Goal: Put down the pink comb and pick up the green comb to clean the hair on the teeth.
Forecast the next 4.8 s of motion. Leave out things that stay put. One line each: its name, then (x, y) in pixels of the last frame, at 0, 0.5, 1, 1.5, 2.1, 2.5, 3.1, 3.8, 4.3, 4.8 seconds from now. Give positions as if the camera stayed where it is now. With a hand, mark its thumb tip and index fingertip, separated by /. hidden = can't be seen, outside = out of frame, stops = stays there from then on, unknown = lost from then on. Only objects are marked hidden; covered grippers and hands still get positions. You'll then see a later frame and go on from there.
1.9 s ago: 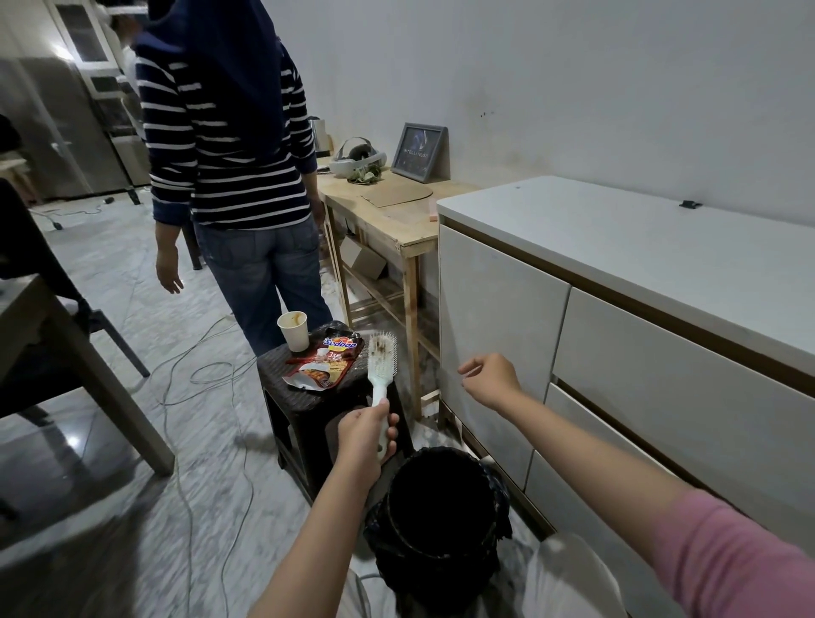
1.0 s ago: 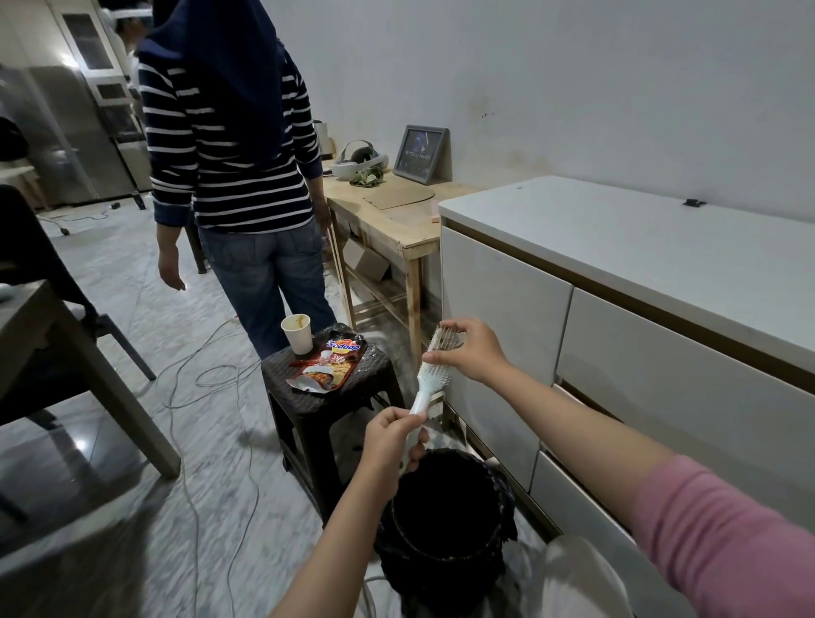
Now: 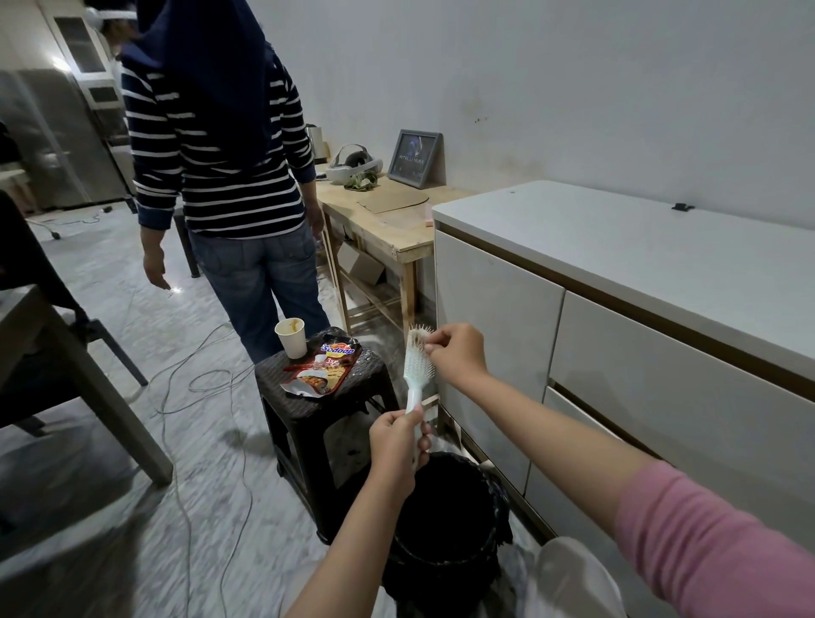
pale green hairbrush: (415, 386) (397, 392) (381, 408) (390, 400) (402, 391) (420, 391) (421, 393) (375, 404) (347, 392) (321, 391)
left hand: (422, 409)/(420, 418) (406, 413)/(408, 417) (392, 425)/(397, 424) (400, 417)/(405, 418) (408, 413)/(413, 417) (426, 413)/(428, 419) (424, 417)/(426, 423) (387, 421)/(392, 423) (361, 406)/(370, 413) (341, 403)/(348, 408)
right hand: (431, 349)/(425, 346) (434, 351)/(433, 349) (457, 345)/(453, 344) (462, 385)/(448, 378) (457, 378)/(448, 371) (423, 356)/(433, 348) (448, 363)/(454, 364) (464, 353)/(487, 350) (471, 376)/(485, 367) (486, 381)/(490, 375)

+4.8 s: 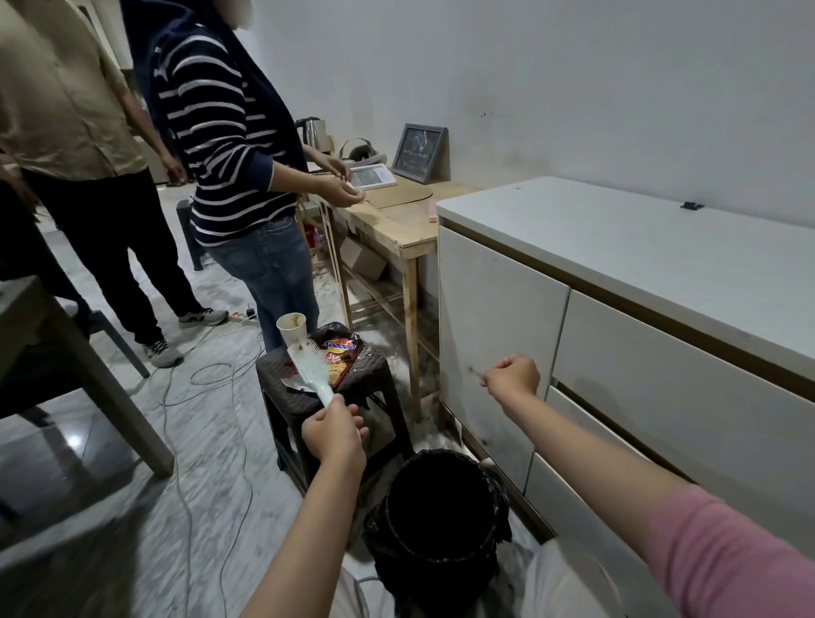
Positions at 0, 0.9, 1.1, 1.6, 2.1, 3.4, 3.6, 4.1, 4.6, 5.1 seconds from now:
pale green hairbrush: (322, 387) (379, 378) (390, 379) (414, 380) (413, 378) (360, 395) (373, 387) (420, 390) (409, 388) (392, 391)
left hand: (342, 400)/(349, 405) (386, 397)/(392, 404) (397, 401)/(402, 408) (413, 408)/(407, 414) (410, 408)/(405, 416) (371, 410)/(379, 421) (381, 406)/(386, 416) (414, 415)/(407, 419) (408, 408)/(407, 420) (394, 414)/(399, 427)
right hand: (488, 380)/(492, 373) (450, 376)/(455, 374) (436, 352)/(448, 357) (413, 339)/(431, 322) (436, 324)/(433, 327) (470, 377)/(466, 385) (456, 371)/(459, 375) (436, 347)/(443, 339) (440, 351)/(440, 351) (457, 360)/(452, 361)

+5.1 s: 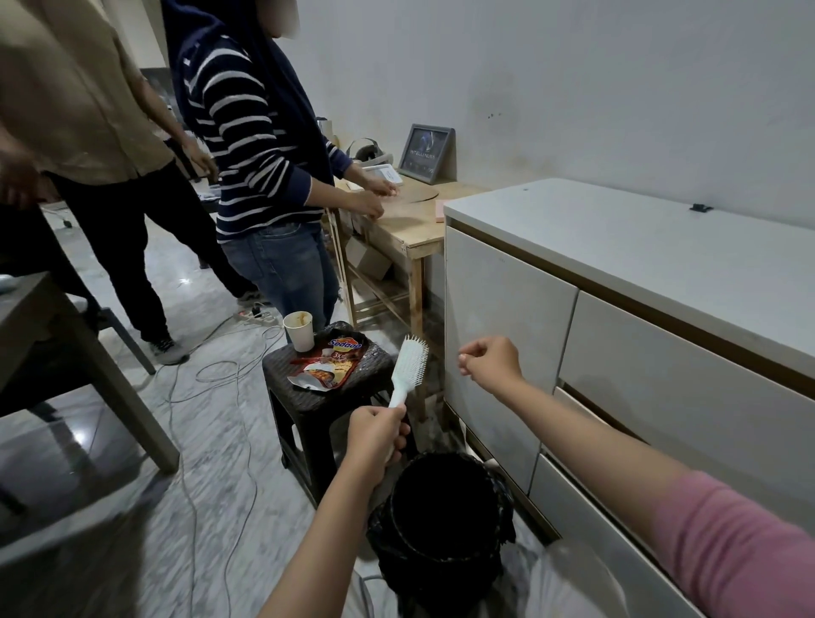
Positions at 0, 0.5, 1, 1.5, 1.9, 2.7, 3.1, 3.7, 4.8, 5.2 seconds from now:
pale green hairbrush: (400, 390) (411, 388) (401, 387) (368, 395) (346, 400) (412, 384) (408, 379) (411, 386) (409, 382) (423, 384)
left hand: (401, 413)/(407, 425) (411, 408)/(414, 417) (404, 407)/(407, 418) (375, 413)/(381, 421) (357, 416)/(364, 422) (410, 409)/(408, 417) (406, 405)/(400, 415) (406, 414)/(398, 420) (410, 399)/(415, 408) (423, 404)/(427, 412)
right hand: (464, 360)/(460, 360) (449, 359)/(443, 353) (443, 352)/(438, 369) (457, 347)/(449, 365) (451, 357)/(443, 363) (412, 356)/(431, 327) (420, 342)/(431, 332) (444, 351)/(436, 352) (450, 366)/(451, 348) (440, 350)/(447, 350)

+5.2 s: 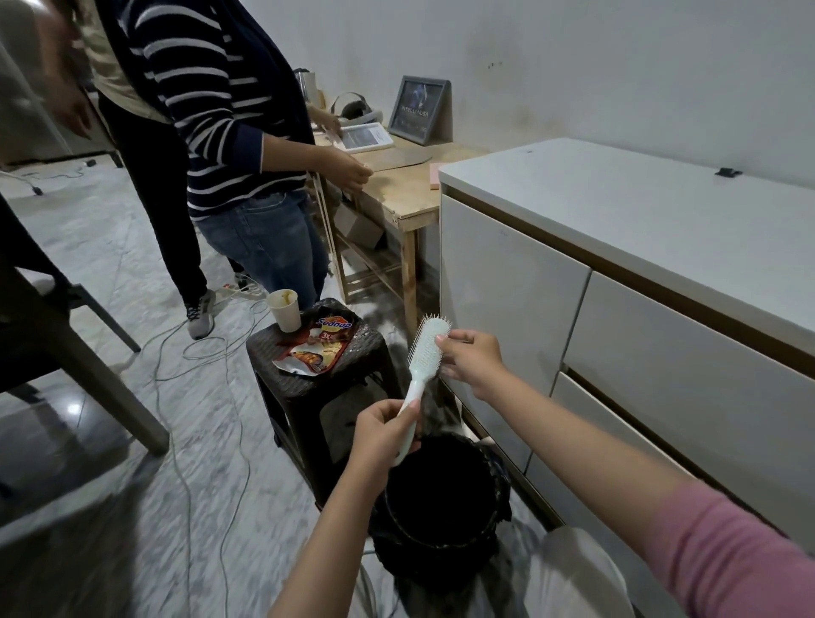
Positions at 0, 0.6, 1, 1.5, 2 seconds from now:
pale green hairbrush: (418, 378) (439, 295) (513, 172) (775, 157) outside
left hand: (417, 403)/(421, 410) (438, 328)/(431, 316) (512, 196)/(507, 192) (757, 188)/(746, 193) (795, 220)/(803, 201)
right hand: (436, 340)/(444, 339) (457, 266)/(462, 265) (532, 145)/(537, 156) (785, 146)/(808, 141) outside

